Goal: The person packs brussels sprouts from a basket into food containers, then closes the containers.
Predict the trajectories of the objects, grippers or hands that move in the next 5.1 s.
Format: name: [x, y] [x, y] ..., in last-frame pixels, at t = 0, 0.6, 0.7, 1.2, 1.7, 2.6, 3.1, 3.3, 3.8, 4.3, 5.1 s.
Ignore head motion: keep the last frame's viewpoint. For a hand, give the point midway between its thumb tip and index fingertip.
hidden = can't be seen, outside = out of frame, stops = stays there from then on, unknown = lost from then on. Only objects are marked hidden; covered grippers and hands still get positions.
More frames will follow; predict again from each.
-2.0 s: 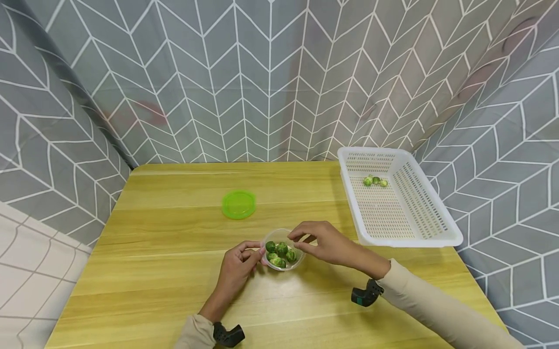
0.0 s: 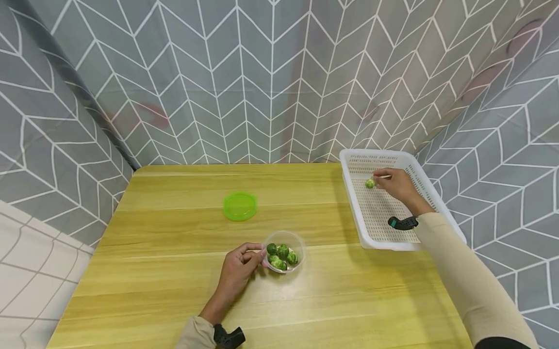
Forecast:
light green brussels sprout: [369, 183] [369, 183] [368, 184] [367, 186] [367, 187] [368, 179] [361, 179] [354, 180] [326, 199] [304, 222] [287, 246]
right hand: [374, 176] [374, 178] [372, 178] [371, 184] [370, 185] [371, 178] [365, 178] [358, 180] [329, 198] [304, 221] [284, 248]

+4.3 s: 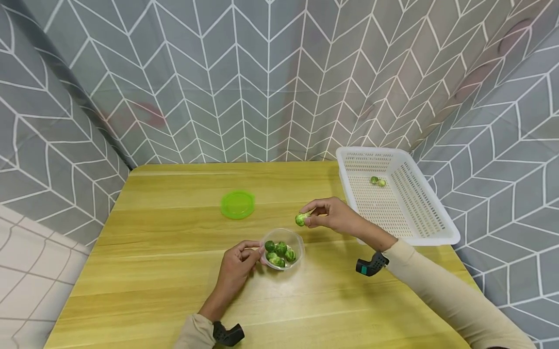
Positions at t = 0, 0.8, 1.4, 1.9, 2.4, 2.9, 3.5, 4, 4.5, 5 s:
light green brussels sprout: [301, 219] [285, 243] [282, 251] stops
right hand: [301, 219] [282, 246] [280, 254] [284, 245] [311, 215] [343, 190] [378, 174] [386, 173] [386, 175] [382, 182]

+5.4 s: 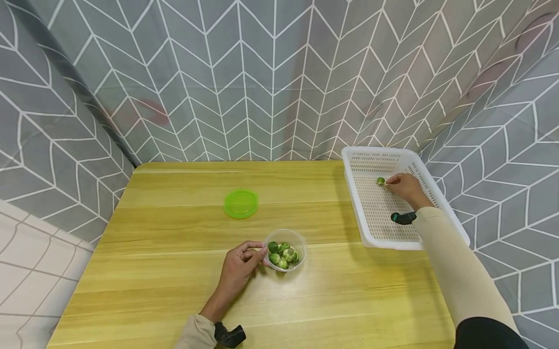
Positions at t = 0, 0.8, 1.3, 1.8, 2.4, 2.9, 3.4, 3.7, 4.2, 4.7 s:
small pale brussels sprout: [387, 184] [386, 181] [383, 179] [370, 180] [348, 187] [335, 196] [324, 205] [318, 209] [301, 222] [288, 233]
right hand: [388, 186] [388, 180] [384, 176] [370, 177] [349, 186] [336, 195] [324, 206] [319, 210] [302, 223] [286, 234]

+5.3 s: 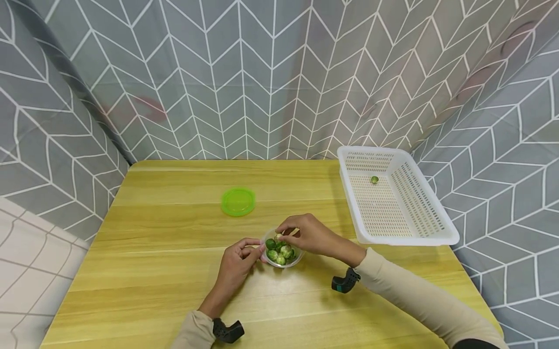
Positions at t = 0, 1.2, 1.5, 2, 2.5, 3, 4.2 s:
right hand: [276, 240] [307, 221] [324, 210] [353, 189] [375, 178] [379, 174] [375, 180]

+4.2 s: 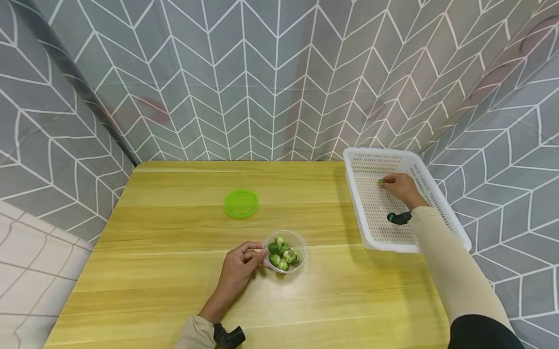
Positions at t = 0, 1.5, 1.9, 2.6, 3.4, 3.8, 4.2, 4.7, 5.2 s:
small dark green brussels sprout: [381, 183] [382, 178] [384, 175] [371, 181] [338, 200] [321, 213] [306, 228] [297, 238] [293, 242]
right hand: [383, 183] [384, 179] [384, 175] [372, 181] [339, 201] [322, 215] [306, 230] [296, 240] [291, 245]

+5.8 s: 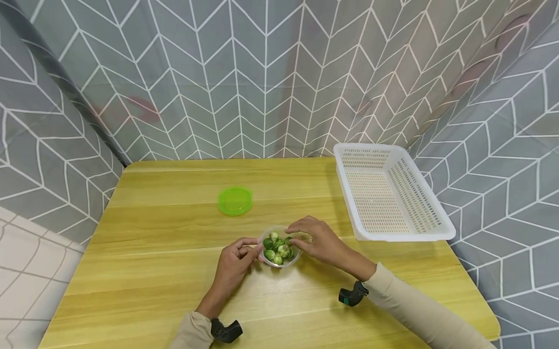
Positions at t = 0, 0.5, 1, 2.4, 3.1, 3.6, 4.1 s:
round green plastic lid: [235, 201] [235, 201] [235, 201] [268, 222] [280, 244] stops
left hand: [259, 247] [256, 246] [225, 214] [248, 230] [259, 250] stops
right hand: [286, 240] [287, 236] [269, 201] [286, 218] [295, 242] [295, 243] [295, 248]

